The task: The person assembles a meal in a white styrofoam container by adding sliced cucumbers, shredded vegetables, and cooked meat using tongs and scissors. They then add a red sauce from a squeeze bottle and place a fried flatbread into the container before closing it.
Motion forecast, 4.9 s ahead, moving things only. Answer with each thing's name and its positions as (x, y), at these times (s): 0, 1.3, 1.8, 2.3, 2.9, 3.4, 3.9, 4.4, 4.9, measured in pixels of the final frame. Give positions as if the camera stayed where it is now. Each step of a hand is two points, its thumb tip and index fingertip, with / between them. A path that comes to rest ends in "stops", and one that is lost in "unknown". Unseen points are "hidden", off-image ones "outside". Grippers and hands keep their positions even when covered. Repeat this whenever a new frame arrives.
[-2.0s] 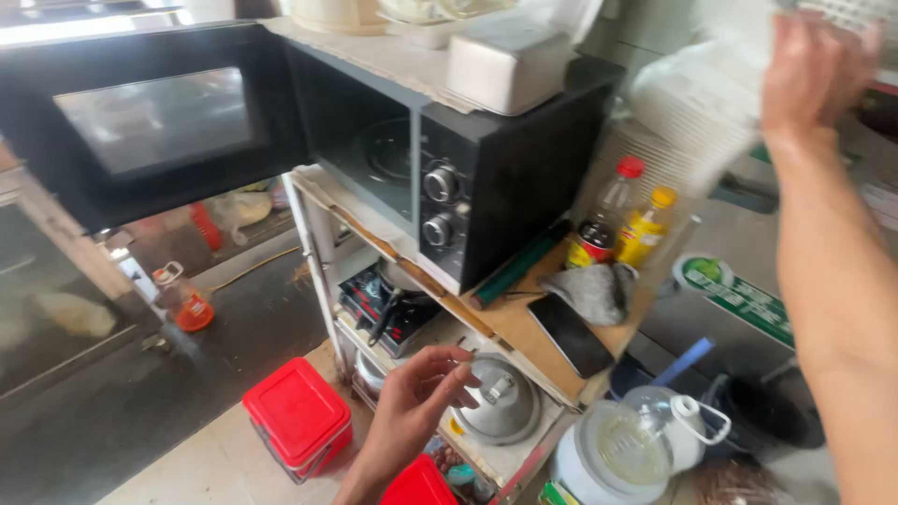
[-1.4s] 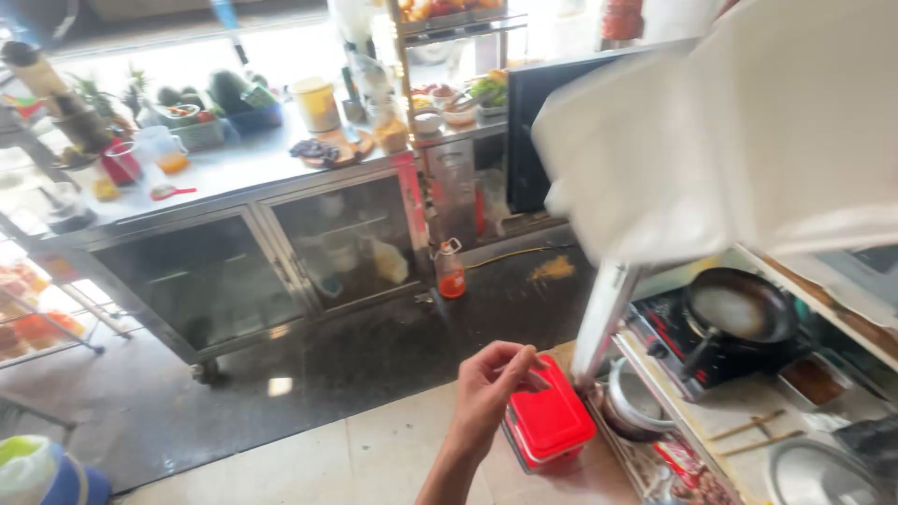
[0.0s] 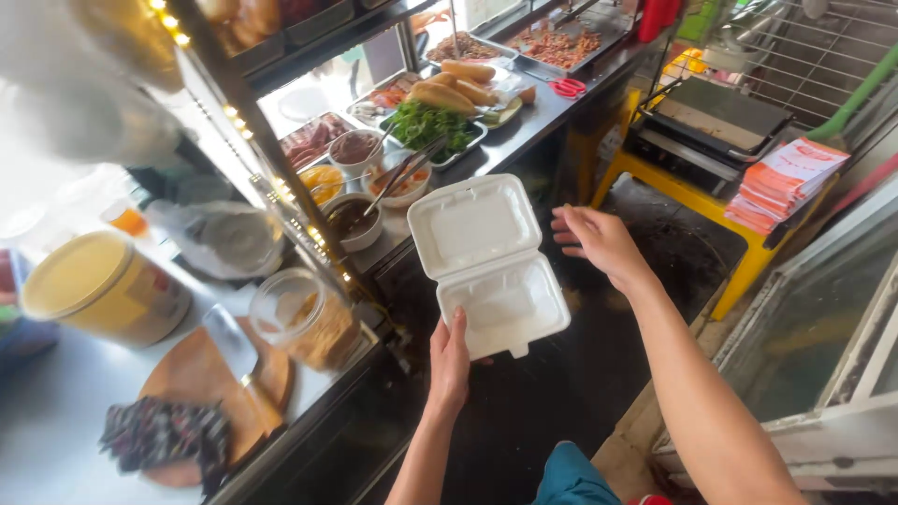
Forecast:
white styrofoam clamshell container: (487, 267) (528, 62) (544, 47) stops
red-handled scissors: (556, 84) hidden (610, 25) (574, 21) (530, 35) (541, 38) (554, 44) (573, 29) (579, 19)
clear plastic bag with orange-printed paper: hidden (477, 124) (477, 124) (477, 124) (475, 90) (477, 76) stops
pale green cucumber slice: hidden hidden hidden hidden hidden hidden (504, 89) (525, 52) (527, 65)
left hand: (460, 306)/(475, 310) (517, 75)/(517, 86) (532, 70)/(531, 85) (510, 109)/(501, 108) (470, 60)/(454, 52) (498, 113)/(501, 120) (509, 89)/(503, 96) (523, 55)/(517, 62) (524, 67)/(518, 73)
right hand: (561, 208)/(554, 212) (568, 88)/(560, 80) (625, 41)/(605, 44) (592, 44)/(567, 37) (532, 54)/(525, 57) (545, 56)/(537, 61) (555, 64)/(555, 60) (575, 44)/(568, 58) (575, 37)/(582, 49)

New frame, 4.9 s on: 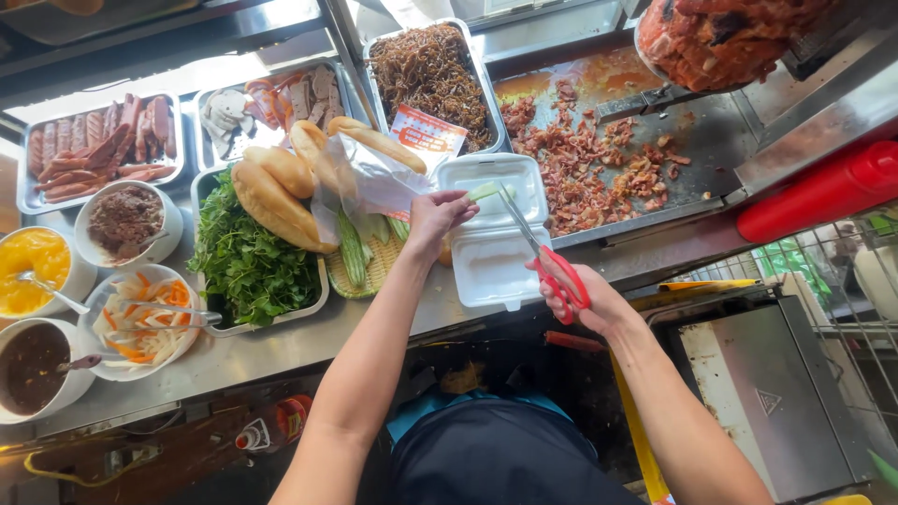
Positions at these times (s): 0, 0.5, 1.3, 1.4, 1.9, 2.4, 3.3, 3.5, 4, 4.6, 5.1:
white styrofoam clamshell container: (495, 230) (495, 230) (507, 234) (482, 269) (150, 485) outside (75, 400) (56, 413) (114, 414) (309, 378) (498, 313)
red-handled scissors: (540, 255) (550, 246) (600, 196) (596, 195) hidden hidden hidden hidden (598, 203) stops
metal tongs: (168, 317) (168, 317) (168, 317) (168, 317) (156, 307) (130, 295) (16, 377) (37, 352) (301, 276) (412, 290) (562, 275)
pale green cucumber slice: (484, 192) (482, 195) (472, 220) (445, 245) (101, 461) outside (28, 394) (9, 413) (77, 389) (273, 350) (464, 287)
pinch of pickled carrot and radish: hidden hidden hidden hidden hidden hidden outside outside (67, 381) (277, 345) (475, 281)
left hand: (470, 199)/(467, 194) (465, 198)/(456, 194) (456, 242)/(448, 245) (424, 270)/(418, 273) (109, 504)/(113, 488) outside (28, 423)/(39, 390) (13, 429)/(30, 395) (54, 401)/(87, 362) (257, 365)/(262, 336) (446, 292)/(448, 276)
right hand: (540, 253)/(539, 281) (550, 257)/(550, 269) (602, 206)/(613, 191) (583, 196)/(590, 183) (163, 324)/(177, 297) (138, 323)/(151, 289) (42, 384)/(41, 352) (71, 379)/(68, 339) (327, 299)/(335, 266) (431, 302)/(429, 280) (598, 296)/(591, 269)

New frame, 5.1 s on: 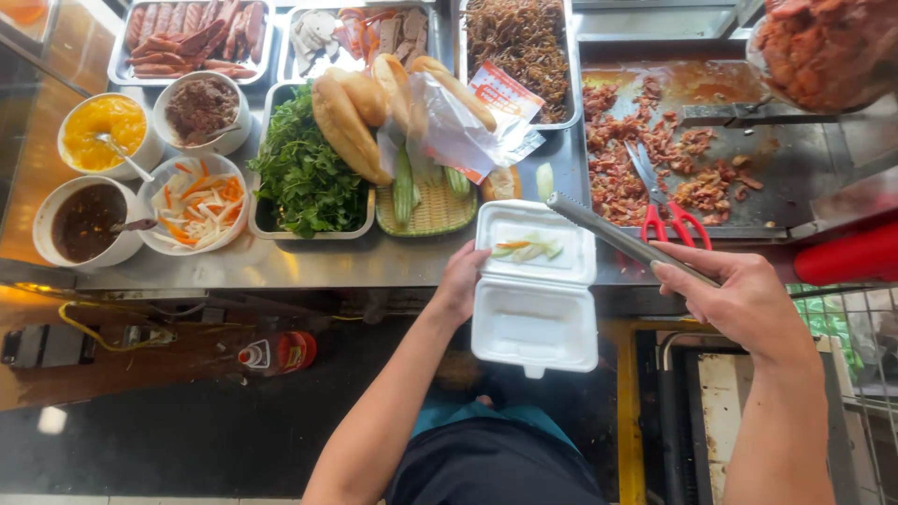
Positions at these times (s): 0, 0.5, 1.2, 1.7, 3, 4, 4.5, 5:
white styrofoam clamshell container: (535, 283) (560, 242) (560, 242) (560, 242) (560, 242) (395, 210) (173, 135) (81, 158)
red-handled scissors: (659, 201) (659, 201) (659, 201) (653, 209) (585, 264) (642, 216) stops
metal tongs: (627, 241) (637, 255) (717, 206) (722, 209) (722, 209) (676, 172) (323, 45) (215, 45)
pale green cucumber slice: (508, 250) (536, 213) hidden hidden hidden hidden hidden hidden
pale green cucumber slice: (546, 182) (572, 208) (554, 206) (552, 201) (553, 201) (373, 164) (135, 109) (40, 133)
pinch of pickled carrot and radish: (522, 245) (548, 211) (548, 211) (548, 211) (548, 211) (368, 174) (125, 110) (28, 132)
left hand: (488, 251)/(493, 238) (508, 205)/(504, 202) (527, 191)/(517, 187) (532, 192)/(522, 189) (537, 192)/(523, 191) (336, 195)/(331, 180) (121, 145)/(121, 128) (19, 160)/(33, 144)
right hand: (655, 274)/(651, 250) (662, 285)/(654, 259) (708, 232)/(732, 213) (653, 251)/(666, 224) (583, 270)/(586, 291) (688, 207)/(700, 204) (333, 62)/(349, 51) (232, 59)/(233, 44)

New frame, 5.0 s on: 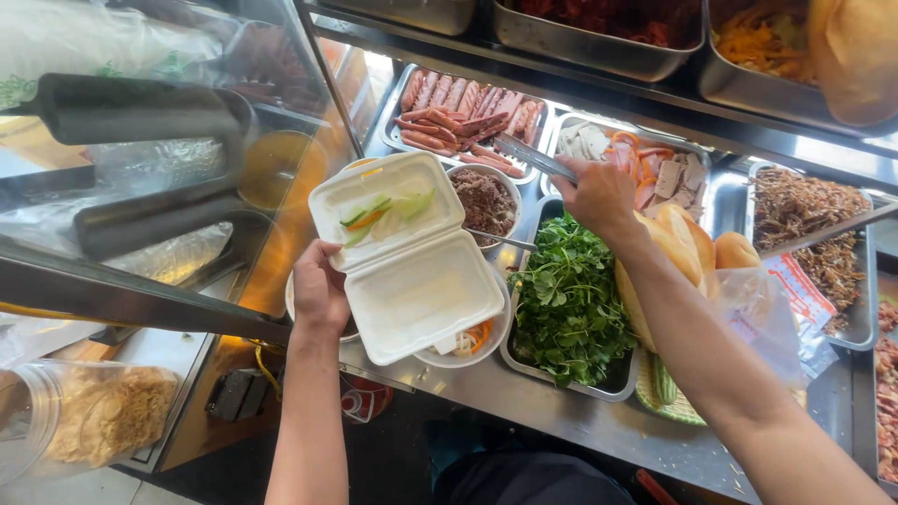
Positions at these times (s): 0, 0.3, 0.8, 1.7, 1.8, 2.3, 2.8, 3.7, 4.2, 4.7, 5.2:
white styrofoam clamshell container: (404, 254) (402, 255) (407, 260) (830, 480) (876, 484) (881, 419) outside stops
metal tongs: (543, 161) (520, 137) (525, 148) outside outside outside outside outside stops
pale green cucumber slice: (368, 213) (365, 212) (374, 215) (811, 410) (849, 417) (866, 367) hidden hidden hidden hidden hidden
pinch of pickled carrot and radish: (373, 220) (372, 220) (379, 223) (810, 421) (847, 428) (863, 375) hidden hidden (858, 379) hidden hidden
red sausage strip: hidden (482, 122) (474, 146) outside outside outside outside (854, 367) (885, 354) (864, 370) (874, 374)
left hand: (346, 240)/(352, 218) (339, 240)/(353, 222) (350, 238)/(363, 221) (771, 415)/(750, 380) (811, 424)/(786, 391) (834, 373)/(811, 350) (891, 380)/(868, 362) (840, 359)/(830, 343) (874, 358)/(853, 340) (857, 369)/(844, 352) (864, 365)/(847, 349)
right hand: (554, 179)/(553, 160) (538, 150)/(532, 146) (537, 154)/(534, 140) outside outside outside outside outside outside outside outside/(893, 477)

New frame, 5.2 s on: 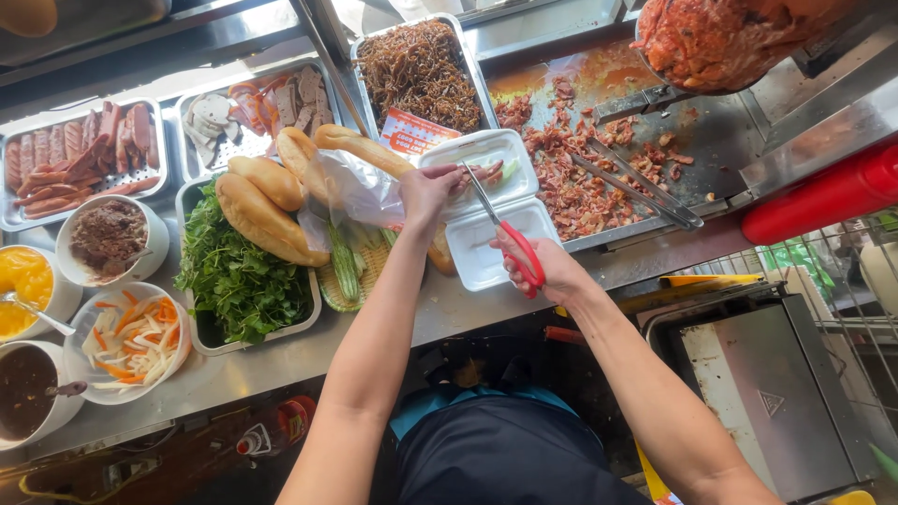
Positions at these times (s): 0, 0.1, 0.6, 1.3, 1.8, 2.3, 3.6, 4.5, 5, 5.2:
white styrofoam clamshell container: (490, 209) (490, 209) (496, 209) (463, 254) outside outside outside outside outside outside
red-handled scissors: (501, 227) (503, 229) (587, 209) (592, 214) stops
metal tongs: (638, 185) (638, 185) (638, 185) (620, 176) outside outside outside outside outside outside
red sausage strip: (477, 174) (478, 175) (487, 178) (458, 210) (20, 306) outside outside outside outside outside
left hand: (461, 173)/(456, 165) (459, 176)/(453, 165) (443, 201)/(431, 206) (403, 248)/(388, 221) outside outside outside outside outside outside
right hand: (506, 234)/(496, 253) (505, 239)/(505, 262) (609, 231)/(615, 219) (643, 209)/(645, 196) outside outside outside outside outside outside

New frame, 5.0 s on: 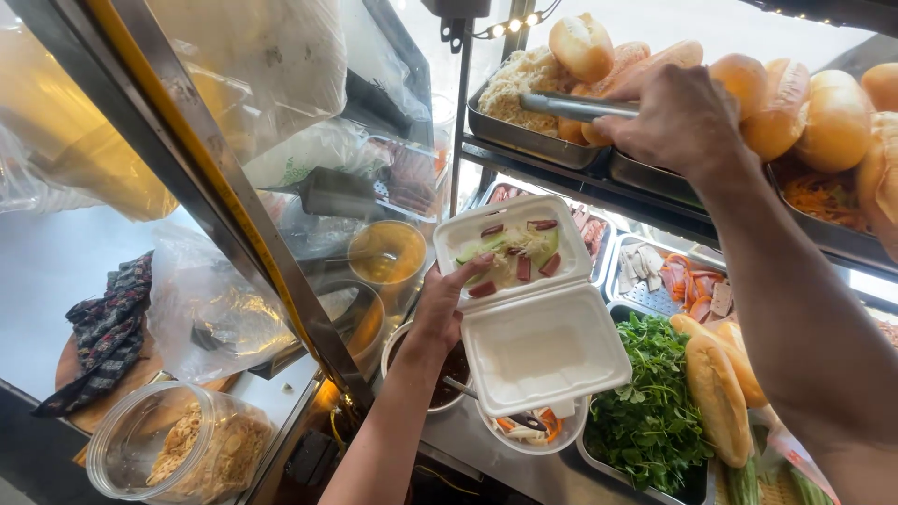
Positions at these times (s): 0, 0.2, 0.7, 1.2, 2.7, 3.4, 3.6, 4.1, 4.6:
white styrofoam clamshell container: (529, 299) (533, 297) (558, 310) (603, 336) (734, 381) (764, 387) (771, 392) (760, 387) (770, 397)
metal tongs: (592, 108) (617, 101) (654, 295) (728, 327) outside outside outside outside outside
red sausage strip: (523, 267) (528, 265) (550, 283) (599, 298) (741, 346) (771, 354) (778, 359) (772, 354) (780, 367)
pinch of pale meat floss: (521, 245) (524, 244) (534, 275) (586, 296) (725, 327) (754, 331) (761, 336) (754, 332) (758, 354)
pinch of pale meat floss: (525, 101) (540, 76) (546, 263) (607, 276) (758, 325) (788, 330) (796, 334) (789, 331) (792, 352)
pinch of orange shredded topping: hidden hidden hidden hidden (870, 202) outside (877, 199) outside (793, 324)
left hand: (490, 258)/(474, 243) (490, 252)/(478, 243) (512, 259)/(505, 250) (572, 286)/(557, 269) (705, 310)/(684, 300) (735, 312)/(707, 299) (742, 316)/(716, 300) (737, 311)/(712, 299) (749, 314)/(721, 307)
right hand: (598, 119)/(606, 99) (625, 123)/(641, 93) (693, 320)/(685, 280) (760, 378)/(757, 316) outside outside outside outside outside

